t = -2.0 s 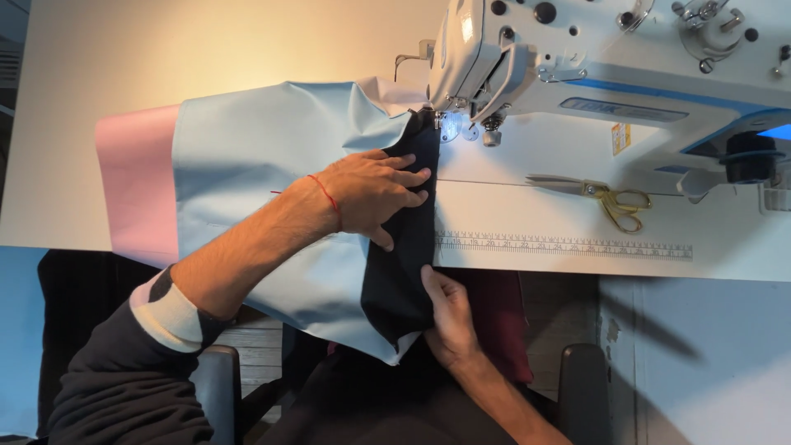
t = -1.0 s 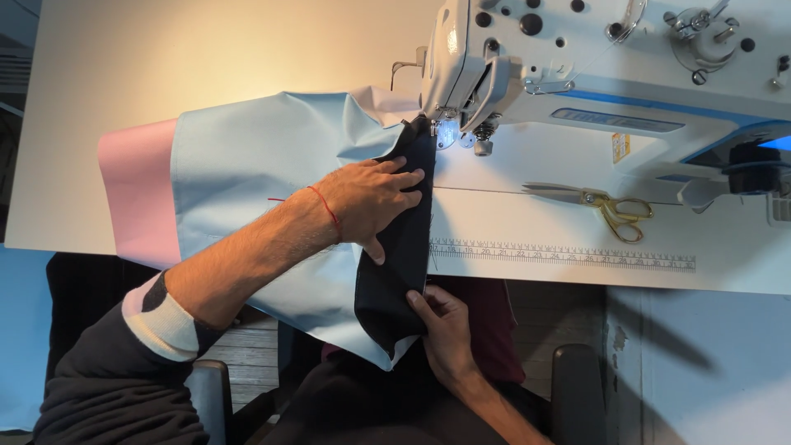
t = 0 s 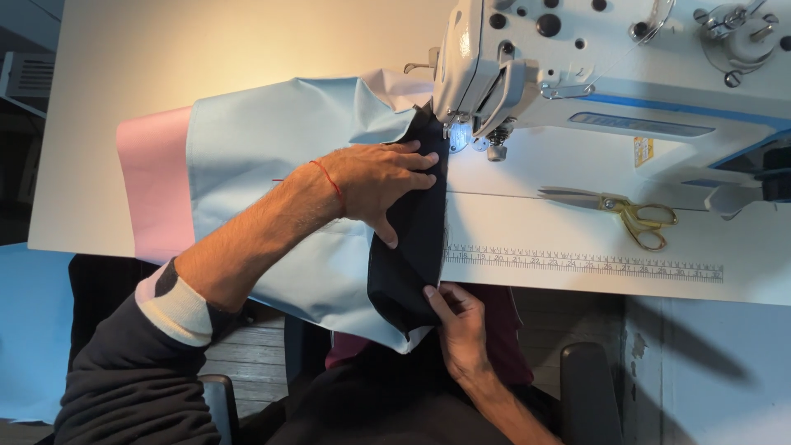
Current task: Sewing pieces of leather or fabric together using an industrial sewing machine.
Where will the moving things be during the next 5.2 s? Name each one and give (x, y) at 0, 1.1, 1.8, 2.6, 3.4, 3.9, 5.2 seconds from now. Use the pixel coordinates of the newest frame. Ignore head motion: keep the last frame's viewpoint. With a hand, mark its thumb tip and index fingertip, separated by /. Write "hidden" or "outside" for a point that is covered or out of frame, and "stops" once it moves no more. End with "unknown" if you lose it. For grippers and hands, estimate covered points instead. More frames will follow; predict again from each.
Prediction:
light blue, pink and black leather panel assembly: (290, 201) (285, 188) (291, 190) (293, 185) (296, 172) (294, 166) (301, 160)
left hand: (386, 246)/(431, 179) (410, 227)/(401, 218) (409, 250)/(427, 218) (411, 233)/(431, 203) (411, 214)/(431, 184) (429, 257)/(431, 199) (427, 237)/(440, 188)

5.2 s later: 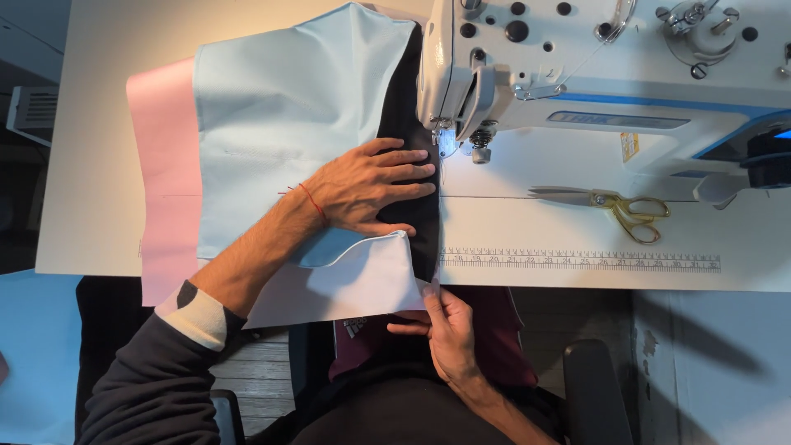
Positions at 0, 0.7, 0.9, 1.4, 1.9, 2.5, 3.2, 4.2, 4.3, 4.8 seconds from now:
light blue, pink and black leather panel assembly: (290, 161) (290, 149) (288, 146) (282, 154) (296, 149) (292, 156) (284, 148) (283, 137) stops
left hand: (413, 235)/(426, 187) (405, 224)/(419, 224) (410, 227)/(402, 228) (369, 268)/(374, 268) (411, 289)/(408, 281) (402, 290)/(419, 276) (405, 283)/(411, 275) (409, 264)/(410, 267) (408, 260)/(409, 265) (409, 254)/(411, 258)
right hand: (430, 288)/(404, 285) (418, 290)/(397, 295) (416, 296)/(399, 293) (426, 288)/(402, 281) (421, 290)/(406, 286) (420, 289)/(408, 284) (432, 234)/(438, 222) (426, 237)/(424, 182) (425, 239)/(425, 182) (425, 231)/(425, 176)

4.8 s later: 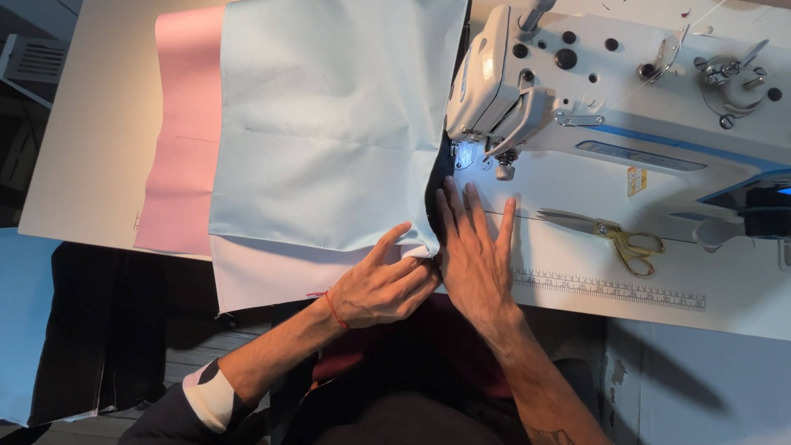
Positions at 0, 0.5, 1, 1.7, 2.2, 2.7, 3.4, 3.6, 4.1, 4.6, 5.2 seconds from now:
light blue, pink and black leather panel assembly: (307, 138) (310, 128) (312, 112) (309, 97) (309, 87) (311, 81) (312, 72) (313, 70) (313, 62) (310, 63) (315, 67)
left hand: (424, 272)/(426, 276) (428, 265)/(427, 265) (433, 249)/(432, 245) (432, 228)/(440, 221) (433, 221)/(439, 216) (433, 209)/(439, 202) (438, 191)/(440, 188) (441, 188)/(441, 185) (442, 178)/(440, 176) (437, 193)/(438, 186) (448, 202)/(437, 190)
right hand: (440, 249)/(446, 194) (445, 239)/(451, 184) (447, 221)/(453, 179) (446, 203)/(452, 166) (468, 223)/(477, 189) (457, 224)/(459, 193) (456, 226)/(461, 190) (457, 224)/(461, 189) (457, 225)/(460, 190) (454, 222)/(457, 188) (464, 224)/(461, 188)

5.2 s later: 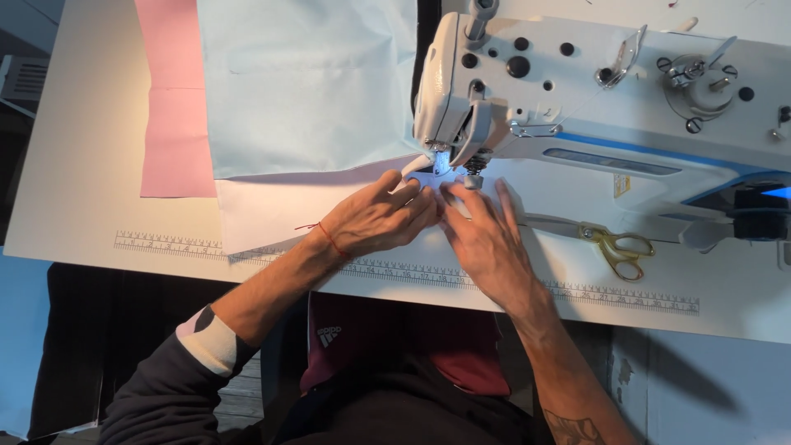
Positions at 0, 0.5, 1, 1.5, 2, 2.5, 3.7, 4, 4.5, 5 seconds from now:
light blue, pink and black leather panel assembly: (282, 78) (277, 80) (292, 78) (293, 82) (284, 80) (283, 81) (297, 88) stops
left hand: (427, 209)/(415, 198) (420, 215)/(431, 205) (416, 203)/(429, 189) (402, 178)/(408, 165) (416, 203)/(404, 179) (422, 192)/(422, 185) (412, 199)/(426, 197) (412, 194)/(430, 188) (408, 190)/(427, 186) (411, 184)/(433, 181)
right hand: (444, 231)/(439, 195) (449, 215)/(434, 191) (447, 210)/(447, 193) (450, 228)/(444, 189) (451, 230)/(447, 200) (432, 244)/(430, 214) (358, 279)/(398, 210) (354, 274)/(395, 217) (352, 272)/(400, 220) (351, 268)/(398, 221)

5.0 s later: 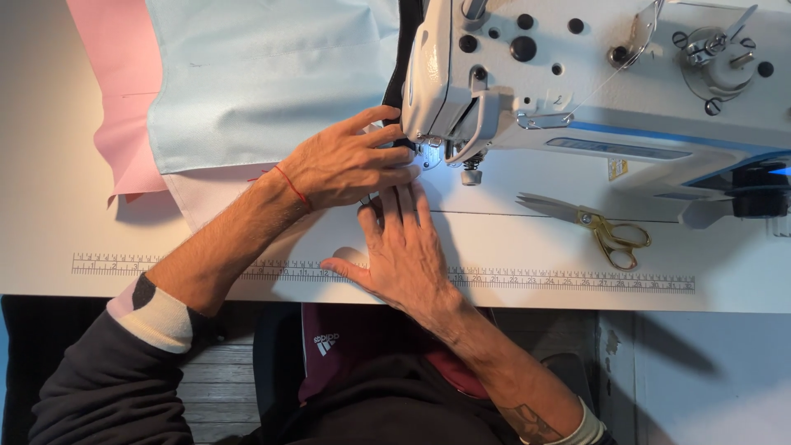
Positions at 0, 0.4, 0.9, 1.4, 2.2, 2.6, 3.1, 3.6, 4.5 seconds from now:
light blue, pink and black leather panel assembly: (253, 74) (251, 66) (255, 57) (257, 58) (256, 56) (258, 55) (254, 52) (253, 58) (241, 64)
right hand: (326, 264)/(374, 211) (369, 255)/(386, 206) (478, 157)/(469, 141) (440, 183)/(430, 158) (437, 178)/(432, 150) (438, 181)/(432, 149) (432, 205)/(432, 169) (433, 205)/(425, 170) (456, 217)/(451, 179)

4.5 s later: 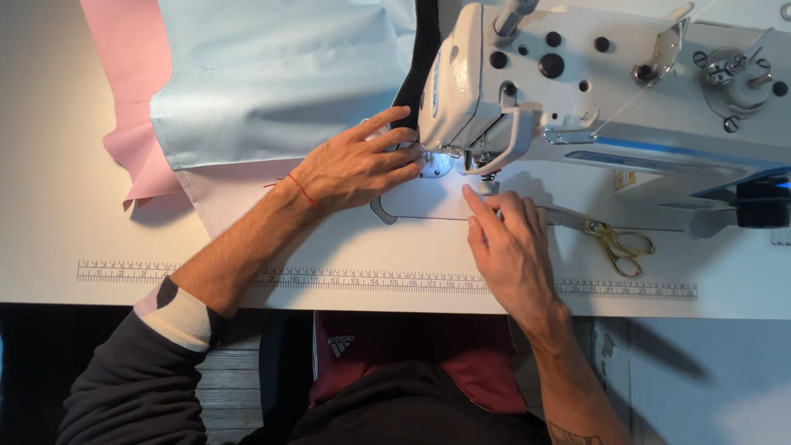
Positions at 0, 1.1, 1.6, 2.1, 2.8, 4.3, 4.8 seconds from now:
light blue, pink and black leather panel assembly: (257, 74) (262, 62) (263, 64) (240, 100) (262, 304) (236, 282) (238, 296)
left hand: (402, 166)/(415, 163) (407, 162)/(417, 161) (407, 161)/(417, 159) (292, 176)/(276, 109) (325, 301)/(294, 340) (358, 264)/(401, 181) (364, 271)/(397, 178)

